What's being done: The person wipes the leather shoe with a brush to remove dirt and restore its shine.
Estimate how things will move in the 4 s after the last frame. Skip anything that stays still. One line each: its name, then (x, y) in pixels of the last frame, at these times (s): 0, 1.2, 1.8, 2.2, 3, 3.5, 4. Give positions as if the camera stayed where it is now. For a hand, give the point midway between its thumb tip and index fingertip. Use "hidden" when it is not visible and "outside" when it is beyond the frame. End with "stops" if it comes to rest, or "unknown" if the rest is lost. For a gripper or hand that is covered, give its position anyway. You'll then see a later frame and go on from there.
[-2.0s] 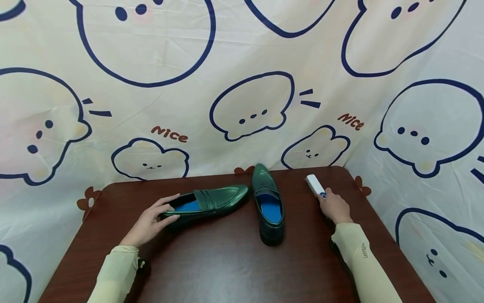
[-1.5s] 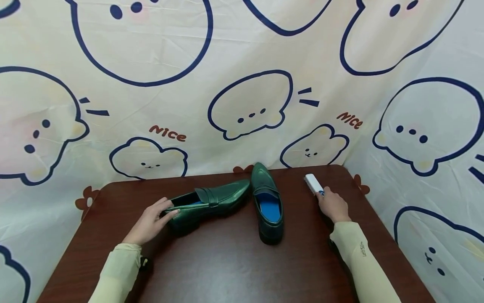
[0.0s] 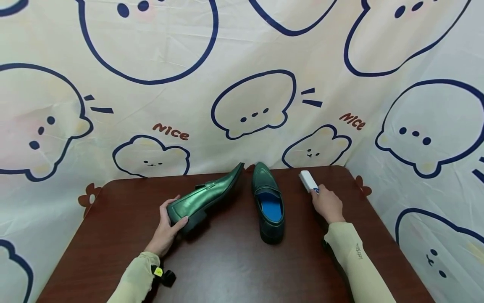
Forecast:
white shoe brush: (311, 184) (182, 222) (210, 198) (180, 218) (179, 219) (204, 194) (178, 218)
left hand: (177, 208) (181, 218) stops
right hand: (310, 192) (188, 229) (211, 209) (187, 224) (188, 226) (206, 203) (186, 224)

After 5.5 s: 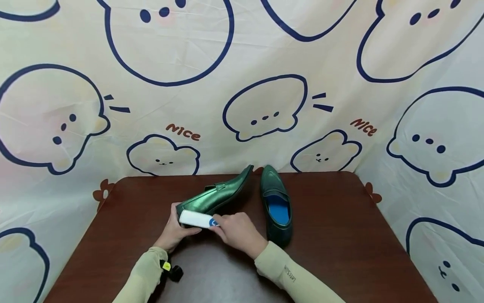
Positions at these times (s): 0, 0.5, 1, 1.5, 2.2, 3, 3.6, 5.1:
white shoe brush: (201, 221) (227, 201) (202, 222) (216, 206) (232, 207) (236, 198) (234, 193) (223, 194)
right hand: (209, 224) (228, 210) (209, 228) (220, 217) (234, 217) (237, 212) (234, 207) (224, 205)

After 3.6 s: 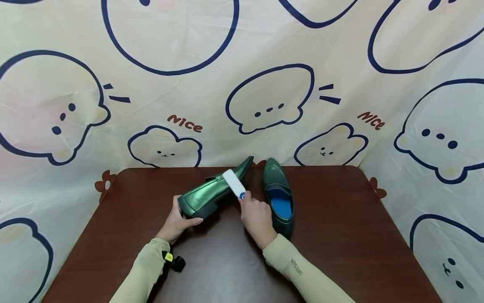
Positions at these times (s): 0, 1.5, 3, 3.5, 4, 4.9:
white shoe brush: (236, 187) (226, 187) (238, 195) (226, 197) (225, 194) (234, 187)
right hand: (236, 201) (226, 199) (239, 205) (231, 204) (230, 201) (237, 197)

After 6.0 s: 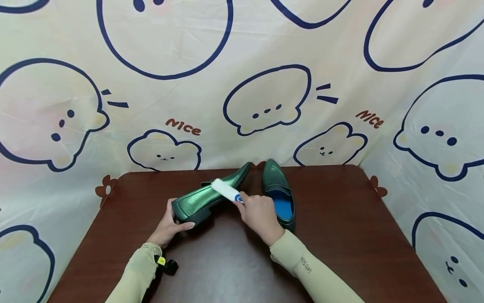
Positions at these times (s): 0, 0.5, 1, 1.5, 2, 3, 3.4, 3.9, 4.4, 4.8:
white shoe brush: (230, 193) (233, 187) (253, 176) (249, 177) (234, 188) (252, 180) (244, 189) (258, 177) (242, 191) (254, 179)
left hand: (184, 210) (184, 210) (185, 212) (185, 200) (194, 196) stops
right hand: (235, 199) (239, 195) (253, 187) (252, 187) (238, 195) (254, 191) (249, 194) (260, 187) (246, 196) (255, 186)

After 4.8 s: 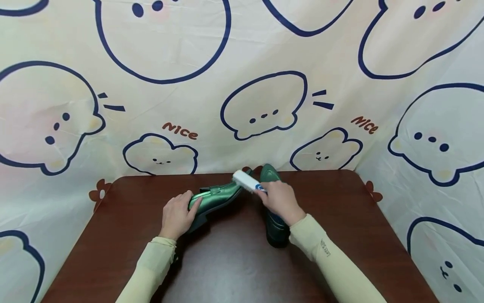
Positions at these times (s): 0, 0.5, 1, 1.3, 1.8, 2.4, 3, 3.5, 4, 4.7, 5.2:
white shoe brush: (250, 183) (244, 188) (262, 176) (241, 193) (262, 177) (225, 204) (245, 191) (229, 200) (223, 199) (248, 191) (215, 193)
left hand: (192, 203) (191, 203) (194, 206) (194, 205) (200, 210) (196, 216) (194, 219) (194, 220) (194, 220) (195, 217) (185, 216)
right hand: (251, 190) (249, 192) (262, 184) (248, 197) (264, 185) (230, 215) (247, 198) (230, 203) (228, 203) (246, 197) (216, 196)

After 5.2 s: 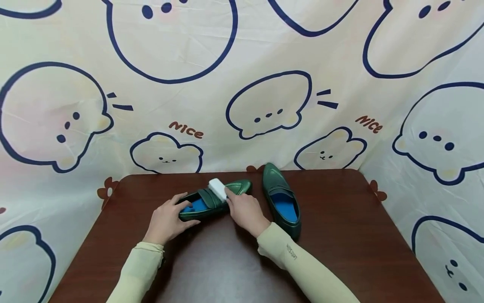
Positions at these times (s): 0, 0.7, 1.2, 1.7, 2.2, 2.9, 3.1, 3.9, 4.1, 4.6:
white shoe brush: (220, 191) (251, 178) (222, 189) (227, 185) (249, 176) (233, 184) (245, 178) (240, 172) (234, 173) (228, 182)
left hand: (191, 213) (189, 215) (190, 216) (189, 216) (189, 218) (189, 217) (189, 217) (186, 201) (187, 198) (187, 205)
right hand: (221, 194) (244, 186) (224, 193) (228, 189) (243, 185) (231, 188) (241, 186) (239, 179) (234, 180) (229, 186)

